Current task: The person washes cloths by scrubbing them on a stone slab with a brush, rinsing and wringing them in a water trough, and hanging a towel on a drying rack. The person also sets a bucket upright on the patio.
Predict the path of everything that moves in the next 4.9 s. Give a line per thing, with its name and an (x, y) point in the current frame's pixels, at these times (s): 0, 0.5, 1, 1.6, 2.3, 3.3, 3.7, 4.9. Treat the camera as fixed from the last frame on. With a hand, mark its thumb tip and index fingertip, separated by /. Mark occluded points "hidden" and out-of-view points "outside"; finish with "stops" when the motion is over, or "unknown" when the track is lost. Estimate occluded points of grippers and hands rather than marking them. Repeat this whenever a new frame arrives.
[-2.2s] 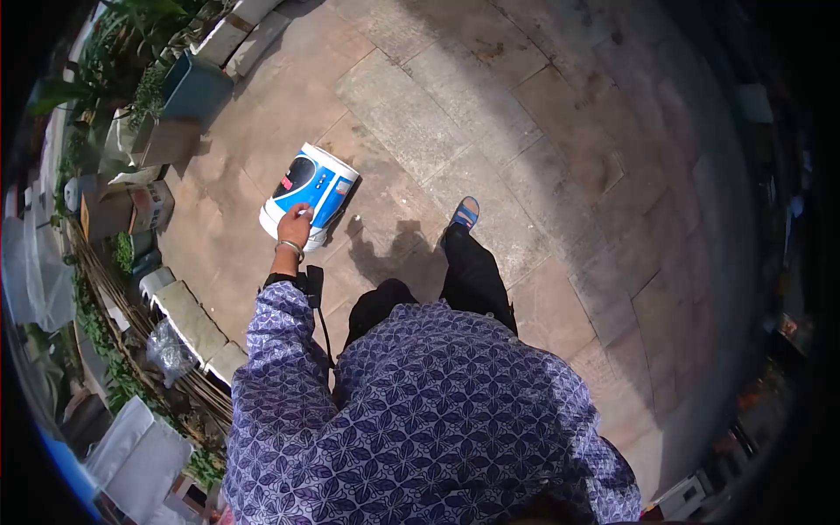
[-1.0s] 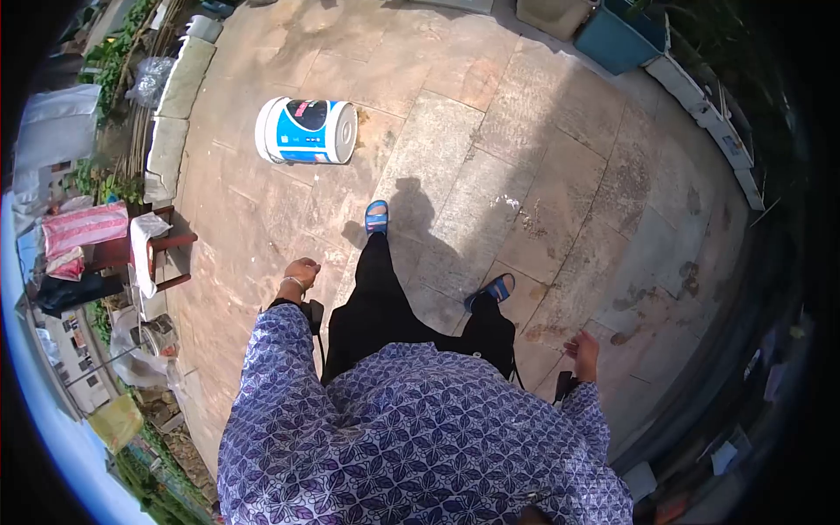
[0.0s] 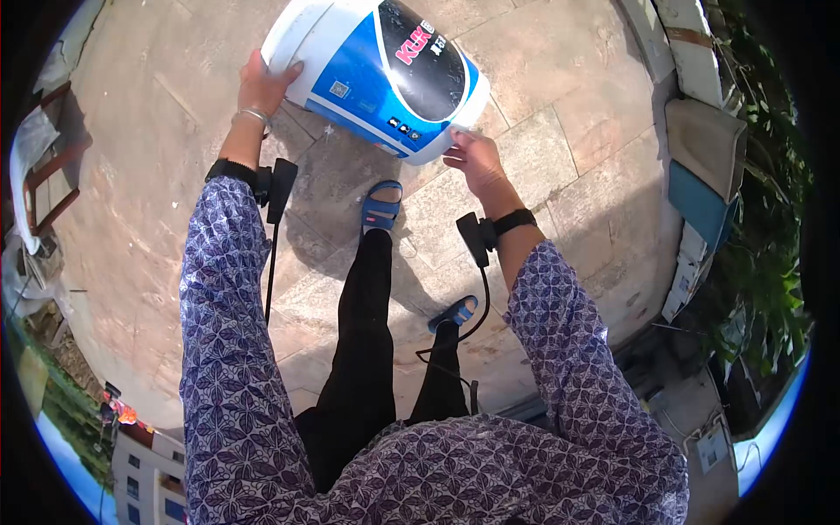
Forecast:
white and blue plastic bucket: (377, 72) (546, 196) (581, 297) (539, 242) (445, 121) (299, 99) (306, 61) (414, 4)
left hand: (294, 65)/(263, 55) (442, 168)/(430, 157) (543, 248)/(532, 231) (556, 311)/(564, 304) (474, 239)/(493, 233) (274, 139)/(242, 116) (362, 110)/(306, 83) (449, 93)/(445, 93)
right hand: (451, 136)/(450, 132) (616, 291)/(626, 273) (632, 366)/(636, 360) (520, 348)/(519, 341) (488, 354)/(484, 345) (488, 342)/(484, 333) (473, 335)/(468, 327) (494, 348)/(490, 337)

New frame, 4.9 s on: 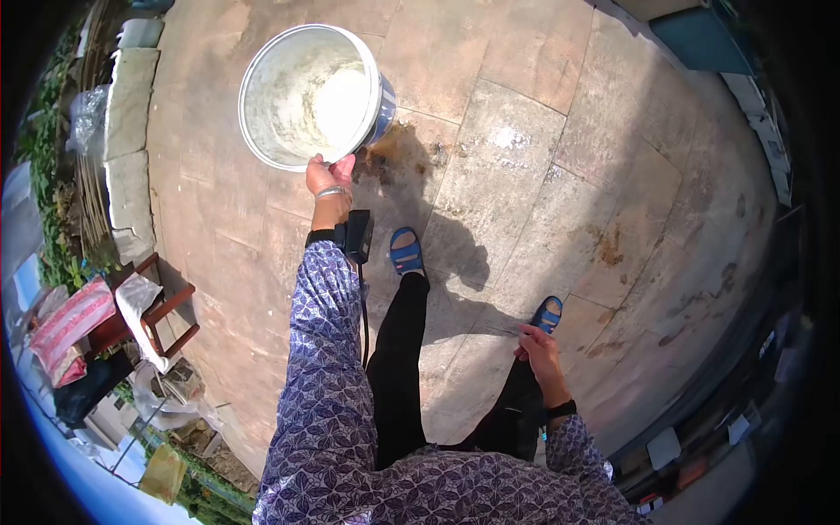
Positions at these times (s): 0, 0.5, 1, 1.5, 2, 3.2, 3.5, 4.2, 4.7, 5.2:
white and blue plastic bucket: (316, 100) (327, 86) (327, 86) (327, 86) hidden hidden hidden hidden hidden hidden
left hand: (316, 154)/(328, 152) (394, 261)/(383, 251) (469, 408)/(455, 397) (690, 294)/(675, 284) (801, 250)/(798, 239) unknown
right hand: (522, 336)/(519, 327) (537, 358)/(533, 348) (666, 425)/(667, 415) (696, 412)/(693, 408) (718, 389)/(717, 389) (782, 344)/(780, 342) unknown

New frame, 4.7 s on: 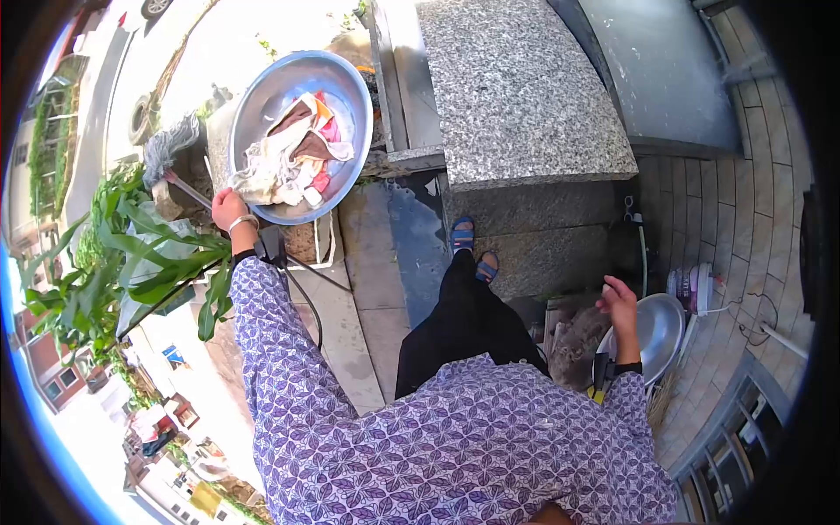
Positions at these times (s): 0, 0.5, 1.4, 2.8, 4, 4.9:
brown, orange and white striped towel: (273, 160) (257, 4) (501, 58) (488, 77) (488, 83) (546, 1)
scrub brush: hidden outside outside outside outside (656, 32)
left hand: (233, 192)/(231, 188) (171, 14)/(166, 1) (553, 110)/(556, 97) (479, 114)/(470, 109) (476, 136)/(474, 133) (582, 34)/(587, 12)
right hand: (606, 288)/(605, 278) (709, 162)/(704, 150) outside (510, 18)/outside (498, 13)/outside (651, 55)/(656, 37)

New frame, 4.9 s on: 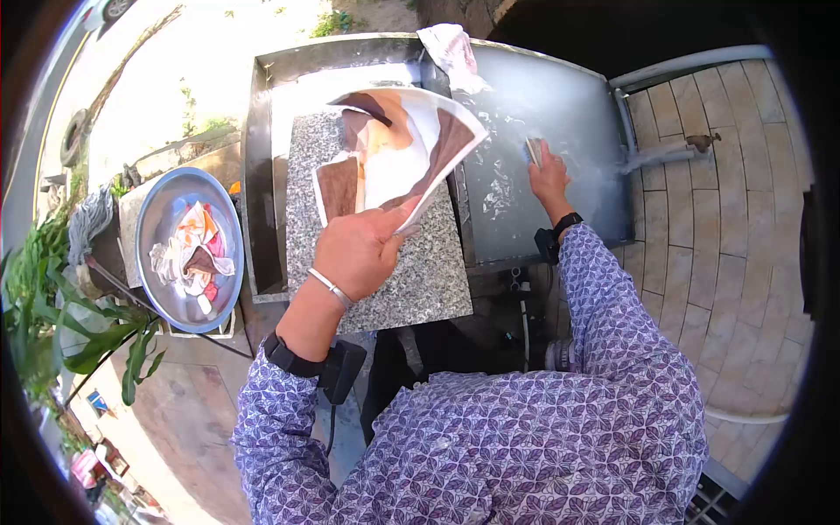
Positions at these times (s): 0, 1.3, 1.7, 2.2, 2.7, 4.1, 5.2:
brown, orange and white striped towel: (394, 155) (388, 191) (380, 207) (361, 200) (355, 216) (363, 235) (389, 234)
scrub brush: (534, 152) (475, 181) (478, 211) (468, 179) (369, 267) (372, 130) (430, 107)
left hand: (398, 231)/(412, 199) (382, 291)/(386, 269) (311, 237)/(302, 229) (387, 278)/(394, 264) (398, 323)/(405, 316) (380, 329)/(384, 325) (389, 202)/(385, 190)
right hand: (532, 164)/(544, 142) (469, 185)/(462, 188) (467, 188)/(459, 190) (470, 172)/(460, 137) (383, 229)/(360, 205) (378, 150)/(368, 129) (431, 127)/(427, 99)

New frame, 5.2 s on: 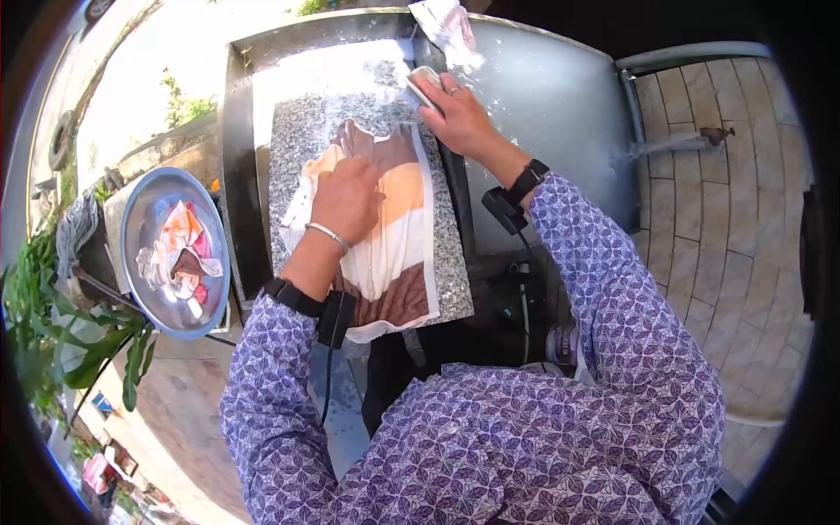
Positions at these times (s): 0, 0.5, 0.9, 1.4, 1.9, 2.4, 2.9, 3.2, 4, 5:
brown, orange and white striped towel: (381, 234) (398, 229) (377, 76) (345, 228) (325, 244) (331, 244) (332, 232) (331, 236) (325, 43) (347, 187)
scrub brush: (424, 89) (549, 167) (553, 142) (337, 116) (315, 122) (297, 211) (346, 244) (327, 147) (515, 123) (344, 221)
left hand: (380, 198)/(375, 184) (413, 141)/(410, 150) (343, 130)/(342, 120) (354, 313)/(350, 303) (340, 329)/(339, 333) (320, 315)/(331, 314) (325, 317)/(335, 316) (324, 315)/(334, 316) (359, 73)/(337, 89) (359, 299)/(364, 293)
right hand: (426, 112)/(421, 80) (545, 172)/(551, 150) (540, 141)/(546, 124) (347, 139)/(333, 117) (322, 140)/(307, 119) (304, 196)/(278, 179) (350, 221)/(313, 202) (343, 169)/(320, 149) (508, 130)/(522, 105) (356, 203)/(323, 183)

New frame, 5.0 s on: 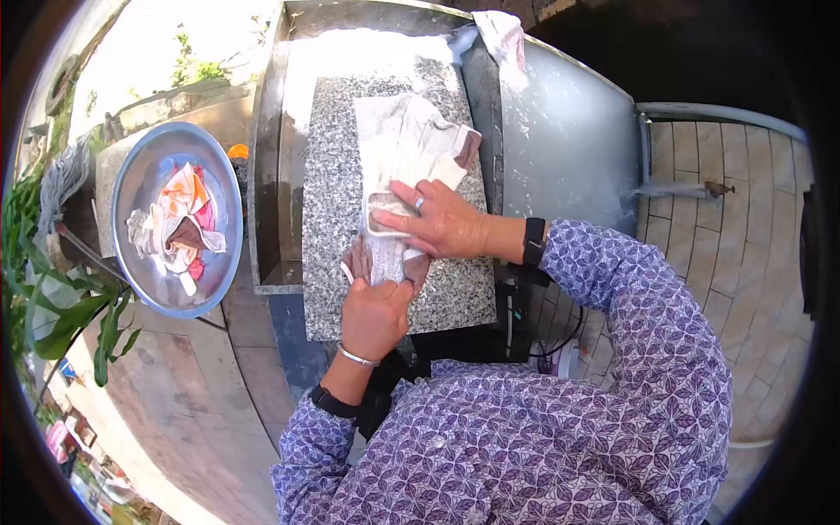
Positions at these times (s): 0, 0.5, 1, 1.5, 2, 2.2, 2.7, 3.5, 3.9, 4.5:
brown, orange and white striped towel: (404, 181) (403, 191) (400, 187) (400, 195) (401, 199) (400, 191) (400, 186) (428, 145) (398, 156) (368, 225)
scrub brush: (392, 215) (382, 107) (419, 81) (400, 88) (379, 121) (402, 125) (401, 86) (521, 102) (546, 133) (353, 129)
left hand: (401, 297)/(407, 292) (401, 298)/(407, 294) (401, 294)/(405, 294) (401, 295)/(408, 292) (400, 295)/(405, 294) (400, 295)/(404, 292) (399, 294)/(404, 292) (481, 180)/(481, 178) (367, 212)/(363, 194) (373, 311)/(362, 287)
right hand: (406, 199)/(379, 172) (388, 140)/(372, 112) (416, 110)/(405, 81) (398, 112)/(386, 87) (390, 137)/(372, 112) (413, 157)/(392, 133) (403, 108)/(391, 84) (517, 111)/(527, 85) (541, 146)/(543, 133) (365, 158)/(345, 134)

